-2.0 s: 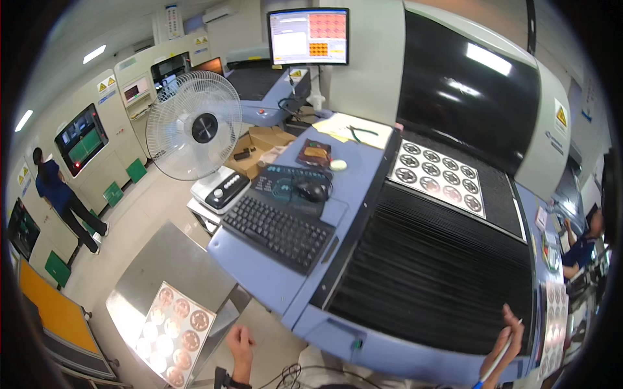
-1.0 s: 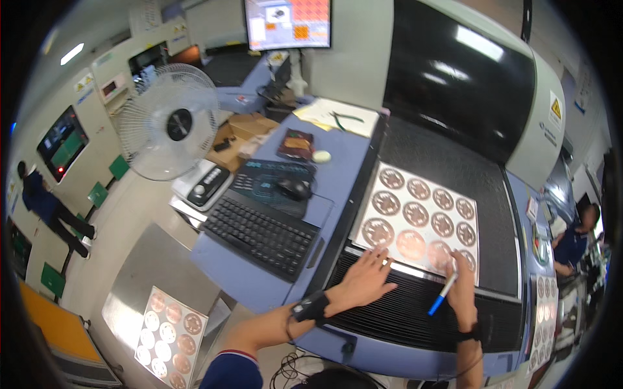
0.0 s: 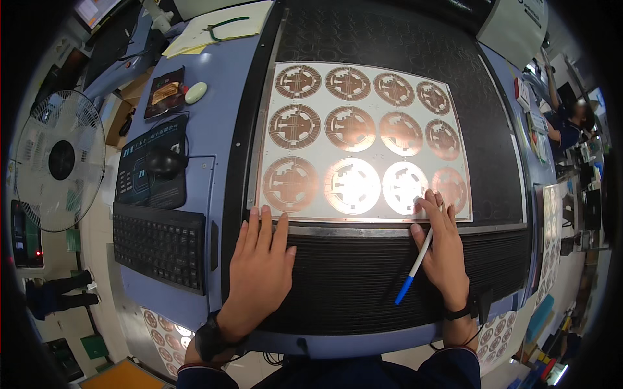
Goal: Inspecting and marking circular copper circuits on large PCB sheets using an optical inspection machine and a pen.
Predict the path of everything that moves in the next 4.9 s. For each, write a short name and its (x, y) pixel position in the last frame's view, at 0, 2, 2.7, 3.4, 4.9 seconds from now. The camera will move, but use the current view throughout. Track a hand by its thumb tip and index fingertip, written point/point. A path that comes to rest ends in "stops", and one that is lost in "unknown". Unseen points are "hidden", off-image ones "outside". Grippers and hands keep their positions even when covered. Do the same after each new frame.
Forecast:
white pen with blue cap: (415, 267) (540, 205) (438, 258) (267, 262) (178, 192)
left hand: (288, 249)/(282, 215) (382, 139)/(366, 97) (328, 245)/(305, 205) (158, 280)/(138, 256) (156, 264)/(149, 246)
right hand: (417, 226)/(422, 203) (536, 178)/(540, 156) (430, 224)/(439, 195) (236, 206)/(236, 158) (177, 172)/(170, 159)

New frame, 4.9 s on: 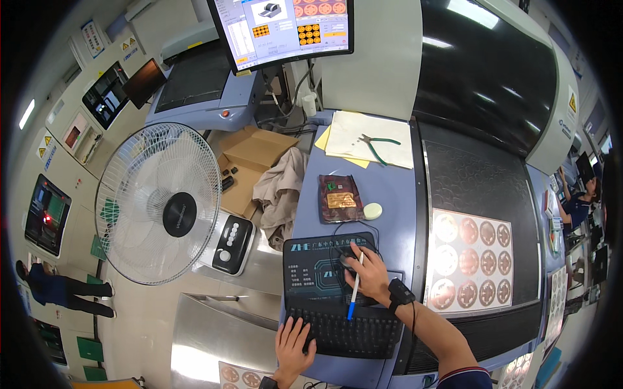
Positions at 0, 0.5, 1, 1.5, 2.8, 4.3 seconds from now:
white pen with blue cap: (355, 287) (354, 287) (356, 287) (356, 285) (438, 385) outside
dark red and gold snack packet: (340, 198) (340, 198) (340, 198) (340, 198) (402, 386) outside
black computer mouse: (354, 257) (350, 256) (348, 259) (352, 258) (364, 273) (364, 273)
left hand: (313, 339)/(308, 325) (314, 335)/(310, 322) (314, 336)/(311, 324) (312, 326)/(308, 313) outside outside
right hand: (349, 270)/(350, 260) (347, 271)/(346, 262) (348, 273)/(348, 262) (346, 270)/(349, 255) (412, 387)/(415, 378) outside

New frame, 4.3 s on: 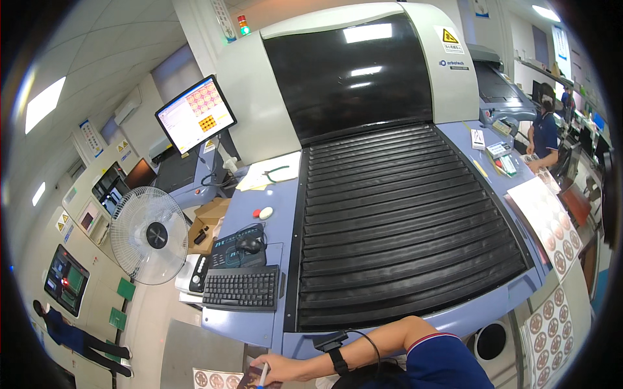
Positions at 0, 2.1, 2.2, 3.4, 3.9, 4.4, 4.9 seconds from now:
white pen with blue cap: (264, 375) (401, 290) (406, 281) (430, 263) (436, 254) (431, 260) (426, 263)
dark red and gold snack packet: (257, 377) (329, 284) (317, 267) (253, 215) stops
left hand: outside (302, 291)/(305, 296) (298, 278)/(301, 284) (195, 354)/(66, 308) (194, 278)/(125, 245) (326, 253)/(321, 241) (346, 268)/(342, 266)
right hand: (259, 386)/(252, 370) (369, 274)/(370, 255) (375, 265)/(377, 248) (398, 251)/(408, 246) (408, 232)/(409, 222) (414, 244)/(414, 232) (422, 233)/(413, 230)

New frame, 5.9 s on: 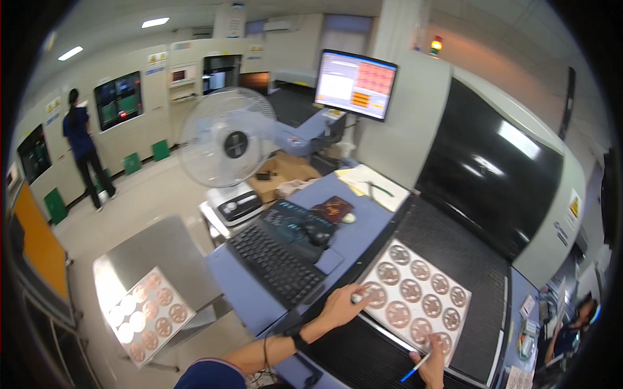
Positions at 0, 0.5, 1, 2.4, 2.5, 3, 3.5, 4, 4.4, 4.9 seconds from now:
white pen with blue cap: (416, 368) (418, 387) outside outside outside outside outside outside outside hidden
PCB sheet with copper circles: (419, 299) (355, 319) (346, 332) (369, 338) (372, 339) (144, 296) (157, 313) (150, 313) (151, 312) (174, 318)
left hand: (369, 302)/(365, 287) (334, 357)/(331, 329) (243, 338)/(239, 316) (256, 335)/(253, 316) (259, 336)/(255, 316) (126, 327)/(130, 319) (170, 343)/(168, 347) (147, 347)/(149, 345) (151, 345)/(158, 352) (168, 334)/(170, 333)
right hand: (415, 355)/(428, 337) outside/(447, 380) outside outside outside outside stops

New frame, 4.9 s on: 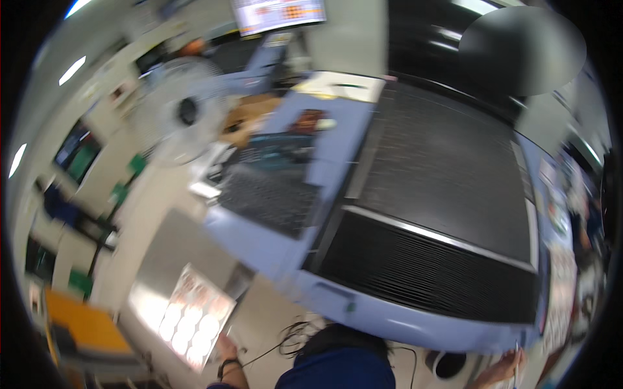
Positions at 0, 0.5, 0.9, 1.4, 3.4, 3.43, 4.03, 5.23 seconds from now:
white pen with blue cap: (517, 366) outside outside outside (452, 259) stops
PCB sheet with copper circles: hidden outside outside hidden (428, 185) stops
left hand: (219, 332)/(221, 330) (225, 318)/(225, 307) (236, 268)/(231, 256) (270, 269)/(262, 262) (366, 234)/(357, 214) (365, 233)/(356, 212) (364, 236)/(355, 214) (296, 243)/(292, 226)
right hand: (520, 354)/(520, 349) outside outside unknown

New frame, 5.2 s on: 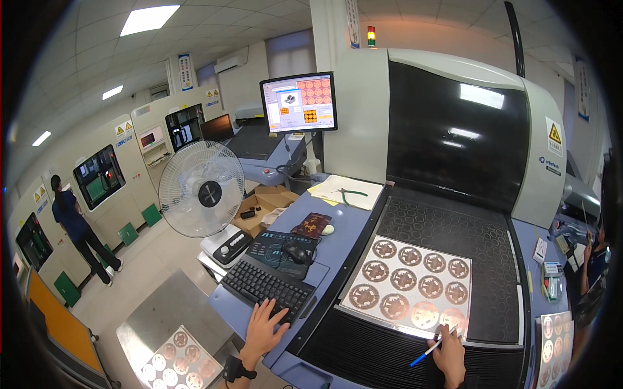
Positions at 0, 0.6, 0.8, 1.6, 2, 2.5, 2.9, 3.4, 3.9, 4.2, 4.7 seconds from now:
white pen with blue cap: (432, 347) (433, 347) (431, 348) (446, 337) (444, 337) (442, 330) (403, 341) (400, 341) (398, 353) (397, 349) (393, 347)
left hand: (288, 325)/(287, 310) (273, 312)/(254, 291) (270, 315)/(251, 291) (271, 318)/(304, 276) (275, 322)/(291, 276) (338, 313)/(341, 290) (384, 335)/(382, 330) (389, 338)/(386, 335) (387, 344)/(387, 338) (385, 340)/(387, 335) (384, 337)/(386, 332)
right hand: (430, 345)/(442, 328) (431, 344)/(442, 329) (429, 344)/(439, 331) (443, 334)/(459, 314) (443, 332)/(458, 314) (439, 321)/(452, 304) (402, 326)/(407, 316) (398, 325)/(399, 320) (397, 336)/(396, 332) (397, 332)/(395, 328) (390, 335)/(391, 327)

